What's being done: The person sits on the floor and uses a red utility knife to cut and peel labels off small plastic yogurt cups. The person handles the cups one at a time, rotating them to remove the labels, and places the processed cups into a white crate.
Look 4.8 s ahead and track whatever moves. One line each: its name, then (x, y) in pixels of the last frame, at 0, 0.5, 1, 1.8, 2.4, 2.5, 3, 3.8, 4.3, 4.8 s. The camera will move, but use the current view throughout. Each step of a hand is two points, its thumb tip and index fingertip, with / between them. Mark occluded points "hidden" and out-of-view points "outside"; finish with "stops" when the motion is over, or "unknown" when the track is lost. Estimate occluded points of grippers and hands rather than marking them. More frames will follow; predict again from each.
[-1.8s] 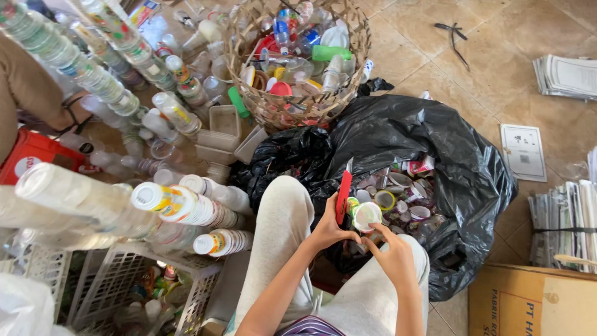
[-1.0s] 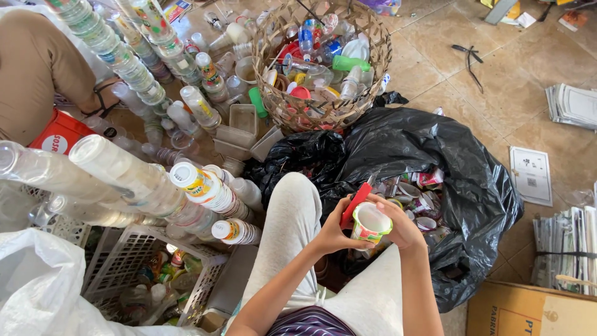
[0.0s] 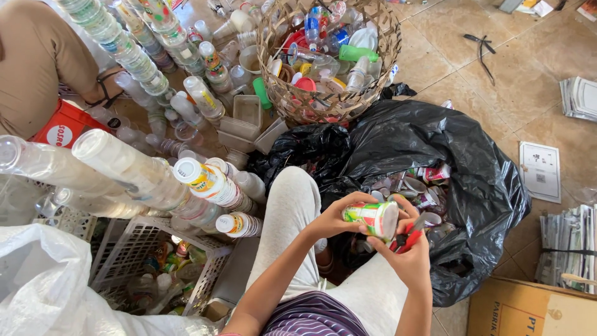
white plastic cup with green and red label: (370, 219) (365, 228) (374, 210) (359, 193) (361, 200) (358, 200) (357, 211) (354, 198) stops
red utility knife: (409, 237) (411, 238) (405, 237) (386, 235) (385, 231) (384, 232) (385, 235) (382, 228) (386, 224) (387, 229)
left hand: (365, 233)/(373, 203) (352, 247)/(371, 213) (349, 205)/(373, 189) (378, 193)/(361, 177) (382, 202)/(361, 183) (380, 200)/(359, 183) (379, 209)/(355, 193) (374, 197)/(351, 181) (372, 188)/(368, 181) (376, 197)/(356, 179)
right hand: (370, 242)/(399, 238) (371, 252)/(394, 215) (368, 234)/(399, 237) (381, 235)/(400, 207) (378, 231)/(391, 209) (376, 232)/(389, 210) (379, 233)/(405, 206) (376, 232)/(394, 205) (378, 221)/(398, 198) (380, 229)/(394, 204)

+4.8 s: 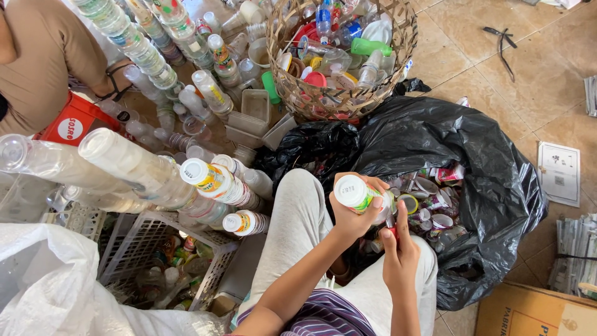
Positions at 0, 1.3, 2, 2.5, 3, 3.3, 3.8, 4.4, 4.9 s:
white plastic cup with green and red label: (362, 198) (352, 198) (285, 184) (276, 179) (286, 187) (276, 199) (269, 203) (283, 196) (290, 197)
red utility knife: (393, 231) (387, 236) (354, 173) (342, 151) (359, 192) (384, 192) (422, 191) (381, 185) (347, 224)
smaller black plastic bag of scraps: (312, 152) (312, 152) (312, 152) (312, 152) (312, 152) (321, 154) (326, 160) (328, 165) (314, 177)
left hand: (383, 200)/(363, 181) (361, 203)/(344, 180) (291, 182)/(288, 163) (280, 175)/(275, 163) (290, 184)/(286, 173) (277, 197)/(273, 181) (274, 200)/(267, 185) (287, 193)/(282, 181) (291, 191)/(288, 181)
right hand: (386, 231)/(401, 206) (379, 231)/(389, 213) (339, 163)/(339, 158) (331, 160)/(338, 158) (355, 203)/(362, 196) (380, 199)/(388, 194) (417, 191)/(425, 186) (381, 190)/(383, 187) (344, 231)/(349, 227)

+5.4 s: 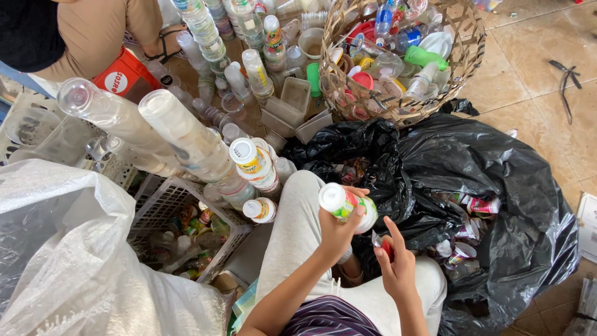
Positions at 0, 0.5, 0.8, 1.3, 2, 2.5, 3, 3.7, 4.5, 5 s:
white plastic cup with green and red label: (348, 207) (350, 222) (352, 221) (356, 222) (357, 225) (356, 198) (358, 197) (365, 205) (362, 204) (366, 208)
red utility knife: (384, 248) (384, 249) (386, 246) (388, 245) (390, 245) (382, 234) (386, 229) (391, 235) stops
left hand: (364, 208)/(359, 194) (368, 221)/(344, 205) (369, 222)/(346, 203) (374, 230)/(358, 204) (371, 239)/(366, 209) (364, 212)/(354, 178) (369, 208)/(350, 170) (382, 217)/(370, 175) (375, 218)/(373, 174) (377, 227)/(385, 179)
right hand: (377, 247)/(387, 220) (379, 245)/(391, 219) (386, 246)/(392, 220) (385, 240)/(389, 216) (387, 241)/(388, 218) (377, 230)/(395, 203) (383, 225)/(392, 201) (386, 227)/(395, 203) (385, 229)/(389, 206) (390, 228)/(393, 205)

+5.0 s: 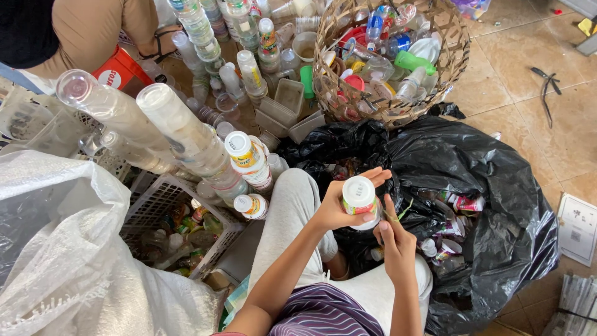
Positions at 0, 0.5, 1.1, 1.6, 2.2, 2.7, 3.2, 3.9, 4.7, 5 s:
white plastic cup with green and red label: (361, 202) (357, 190) (351, 186) (336, 187) (327, 189) (338, 193) (344, 186) (335, 188) (324, 179) (340, 184)
red utility knife: (387, 227) (384, 226) (376, 225) (366, 224) (364, 224) (375, 224) (394, 211) (380, 179) (362, 209) (360, 218)
left hand: (372, 220)/(379, 173) (363, 199)/(356, 169) (366, 193)/(348, 159) (340, 188)/(331, 169) (329, 189)/(323, 173) (346, 196)/(334, 174) (336, 171)/(357, 168) (349, 200)/(338, 172) (316, 169)/(323, 167) (347, 176)/(340, 171)
right hand: (383, 223)/(386, 200) (378, 223)/(384, 201) (364, 219)/(377, 194) (355, 220)/(368, 195) (355, 219)/(367, 195) (356, 217)/(360, 210) (387, 198)/(391, 197) (365, 181)/(371, 171) (353, 208)/(355, 207) (349, 214)/(349, 212)

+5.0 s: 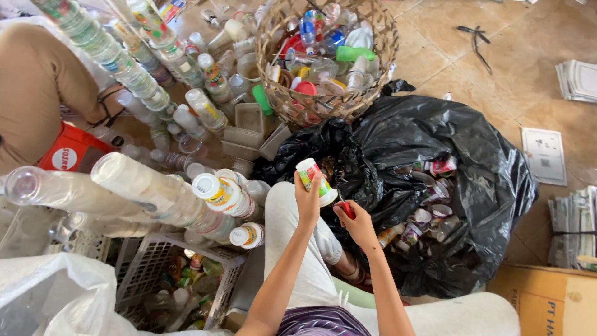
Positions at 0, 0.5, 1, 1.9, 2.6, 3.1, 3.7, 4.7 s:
white plastic cup with green and red label: (316, 182) (321, 189) (322, 194) (322, 193) (332, 201) (339, 203) (341, 206) (315, 182)
red utility knife: (346, 208) (382, 221) (360, 221) (360, 219) (369, 221) (372, 215) (372, 211) (361, 183)
left hand: (320, 172)/(313, 170) (324, 181)/(316, 172) (327, 189)/(308, 177) (330, 188)/(307, 179) (340, 200)/(319, 184) (357, 212)/(336, 184) (354, 213)/(343, 181) (308, 170)/(315, 162)
right hand: (334, 207)/(334, 206) (394, 194)/(372, 192) (348, 222)/(360, 191) (351, 217)/(358, 190) (362, 218)/(364, 193) (368, 212)/(368, 188) (369, 211)/(366, 187) (337, 187)/(343, 164)

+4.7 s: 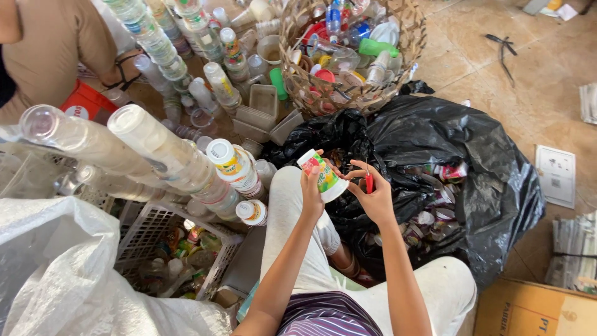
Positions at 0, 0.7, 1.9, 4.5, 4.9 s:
white plastic cup with green and red label: (323, 175) (311, 185) (344, 182) (325, 192) (344, 189)
red utility knife: (368, 182) (371, 190) (366, 226) (381, 303) (382, 219)
left hand: (317, 163)/(325, 156) (306, 172)/(314, 169) (320, 160)/(338, 162) (311, 172)/(315, 176) (328, 169)/(329, 172)
right hand: (344, 184)/(353, 161) (356, 179)/(358, 172) (357, 223)/(366, 203) (292, 249)/(307, 212) (371, 217)/(383, 191)

